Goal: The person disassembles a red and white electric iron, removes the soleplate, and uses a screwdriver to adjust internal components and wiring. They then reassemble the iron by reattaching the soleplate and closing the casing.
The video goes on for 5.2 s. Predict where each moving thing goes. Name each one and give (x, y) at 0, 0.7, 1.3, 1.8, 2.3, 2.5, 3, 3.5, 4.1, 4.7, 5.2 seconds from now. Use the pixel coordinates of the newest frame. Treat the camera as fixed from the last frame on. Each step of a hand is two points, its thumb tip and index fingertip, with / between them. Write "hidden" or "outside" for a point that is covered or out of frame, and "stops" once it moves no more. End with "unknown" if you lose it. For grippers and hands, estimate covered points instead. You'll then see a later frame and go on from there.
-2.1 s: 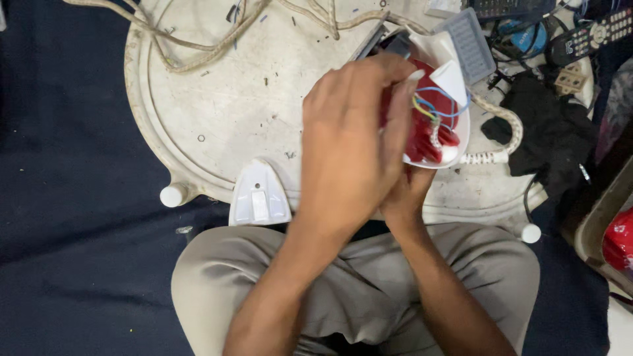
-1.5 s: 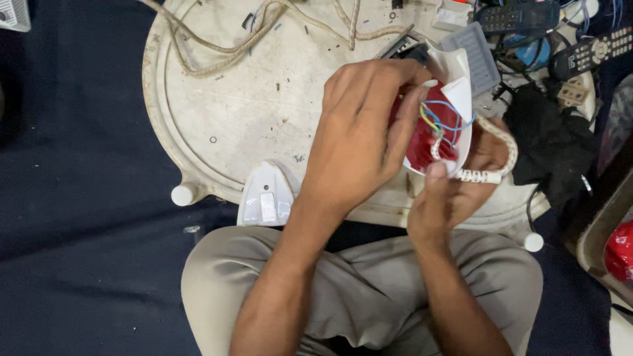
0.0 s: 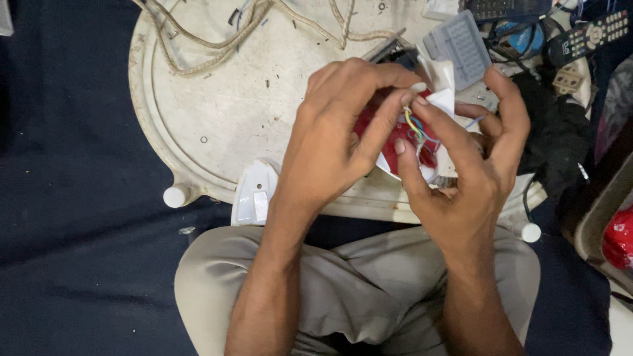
red and white electric iron: (402, 112) (400, 112) (405, 113) (399, 111) (399, 115) (396, 112) (390, 109) (386, 108) (389, 105) (385, 98) (380, 96)
small white plastic wire clamp: (417, 88) (409, 79) (413, 80) (405, 69) (400, 63) (394, 60) (382, 50) (366, 44) (384, 47) (392, 66) (391, 112)
left hand: (403, 98)/(405, 90) (392, 88)/(390, 80) (397, 90)/(396, 82) (391, 81)/(389, 71) (389, 75)/(384, 72) (382, 74)/(378, 67) (369, 66)/(368, 62) (356, 58)/(355, 55) (368, 57)/(370, 55) (380, 80)/(377, 67) (390, 121)/(377, 110)
right hand: (404, 145)/(422, 114) (398, 149)/(433, 129) (403, 156)/(423, 135) (400, 151)/(403, 130) (396, 149)/(406, 132) (399, 153)/(411, 140) (368, 185)/(394, 130) (367, 171)/(402, 134) (370, 171)/(390, 131) stops

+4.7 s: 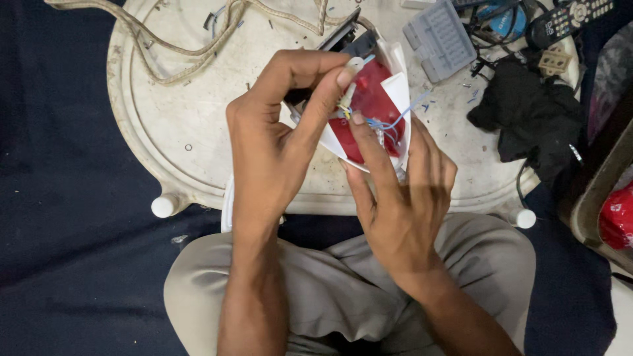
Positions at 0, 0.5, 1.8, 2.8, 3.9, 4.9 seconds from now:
red and white electric iron: (355, 97) (351, 95) (344, 99) (344, 102) (340, 104) (384, 91)
small white plastic wire clamp: (355, 64) (360, 111) (348, 118) (345, 118) (338, 125) hidden
left hand: (344, 79)/(341, 67) (359, 120)/(346, 109) (343, 122)/(324, 113) (329, 127)/(326, 116) (324, 129)/(318, 123) (363, 120)/(367, 104)
right hand: (347, 165)/(361, 121) (348, 166)/(364, 125) (344, 170)/(365, 118) (338, 165)/(363, 124) (334, 169)/(355, 126) (372, 155)/(391, 113)

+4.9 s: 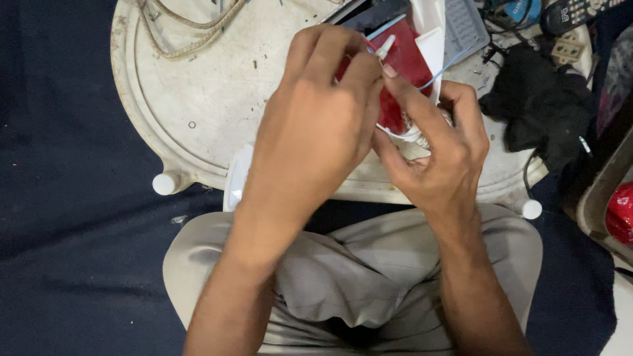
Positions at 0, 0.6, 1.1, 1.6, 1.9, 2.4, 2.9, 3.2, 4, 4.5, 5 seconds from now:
red and white electric iron: (391, 59) (403, 56) (401, 54) (402, 55) (396, 53) (386, 55) (375, 62) (380, 62) (385, 58) stops
green-handled screwdriver: hidden hidden (367, 131) (370, 126) (340, 122) (318, 86) (341, 32) (343, 21) (371, 36) (367, 43) (366, 47)
left hand: (369, 88)/(373, 71) (377, 69)/(377, 32) (371, 147)/(349, 127) (358, 143)/(356, 116) (351, 138)/(343, 115) (322, 103)/(308, 23) (362, 59)/outside (367, 55)/outside (396, 59)/outside (394, 63)/(355, 9) (377, 74)/(361, 6)
right hand: (376, 132)/(397, 83) (385, 122)/(407, 75) (388, 117)/(420, 70) (387, 117)/(420, 64) (383, 115)/(412, 61) (372, 119)/(392, 63) (360, 130)/(380, 76) (361, 126)/(384, 68) (363, 122)/(391, 63) stops

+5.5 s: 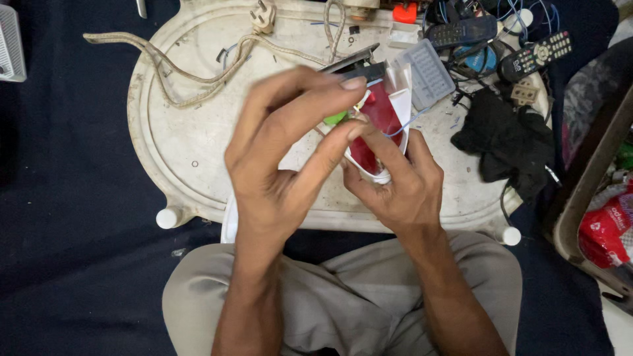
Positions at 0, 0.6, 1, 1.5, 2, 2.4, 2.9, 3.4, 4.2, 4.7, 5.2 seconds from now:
green-handled screwdriver: (337, 117) (344, 115) (348, 125) (355, 128) (361, 131) (364, 129) (367, 125) (371, 122) hidden hidden hidden
left hand: (358, 127)/(346, 86) (361, 128)/(350, 84) (366, 135)/(357, 96) (361, 126)/(359, 92) (383, 134)/(380, 101) (384, 128)/(385, 89) (402, 133)/(402, 93) (393, 122)/(384, 87) (398, 164)/(429, 116) (395, 143)/(421, 90) (394, 142)/(414, 100)
right hand: (349, 160)/(364, 119) (345, 166)/(361, 127) (341, 168)/(362, 131) (344, 167)/(363, 127) (346, 165)/(365, 135) (340, 168)/(366, 129) (345, 166)/(366, 136) (337, 169)/(368, 133) (352, 166)/(366, 140) (341, 170)/(371, 135) (340, 169)/(374, 127)

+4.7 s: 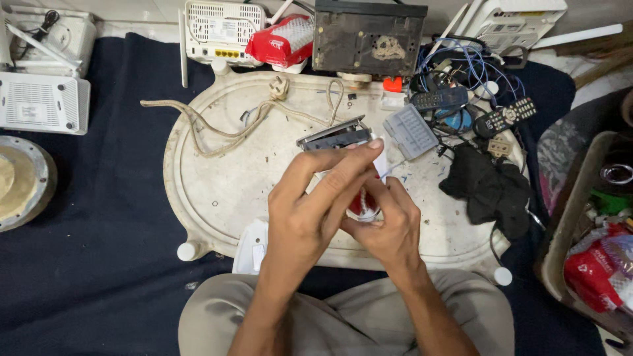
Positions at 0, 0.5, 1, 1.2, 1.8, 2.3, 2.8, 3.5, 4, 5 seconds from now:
green-handled screwdriver: hidden hidden (349, 172) (349, 171) (347, 172) (346, 172) (363, 180) (360, 176) (359, 169) (334, 170)
left hand: (367, 175)/(374, 139) (366, 175)/(371, 145) (357, 179)/(352, 150) (355, 175)/(352, 150) (363, 180)/(363, 157) (367, 170)/(354, 153) (371, 185)/(366, 162) (359, 181)/(363, 152) (361, 177)/(365, 144) (351, 157)/(352, 156)
right hand: (339, 209)/(361, 180) (339, 207)/(362, 173) (335, 205)/(359, 170) (335, 205)/(359, 173) (338, 207)/(357, 180) (337, 206)/(358, 171) (347, 201)/(362, 184) (338, 208)/(364, 175) (358, 201)/(362, 180) (345, 206)/(356, 174)

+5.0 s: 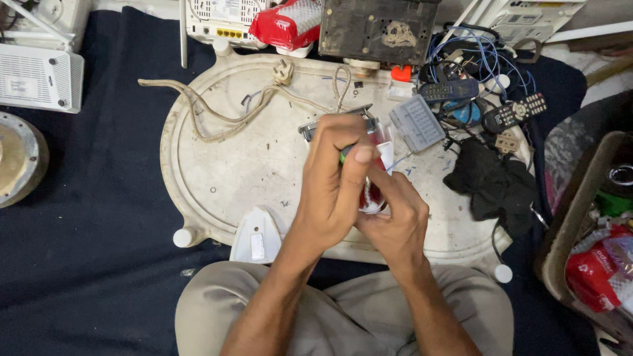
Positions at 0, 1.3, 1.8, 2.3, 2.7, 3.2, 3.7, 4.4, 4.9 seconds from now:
green-handled screwdriver: (346, 155) (353, 149) (352, 149) (350, 148) (349, 148) hidden hidden (333, 172) hidden
left hand: (366, 142)/(365, 141) (373, 148)/(366, 134) (333, 156)/(343, 157) (336, 144)/(348, 172) (367, 145)/(361, 133) (319, 157)/(337, 166) (326, 148)/(343, 173) (345, 167)/(350, 159) (334, 152)/(356, 163)
right hand: (351, 195)/(365, 162) (344, 203)/(363, 167) (362, 197)/(363, 164) (339, 204)/(362, 170) (343, 202)/(362, 170) (356, 201)/(360, 164) (344, 206)/(357, 170) (355, 196)/(362, 166) (360, 201)/(366, 176)

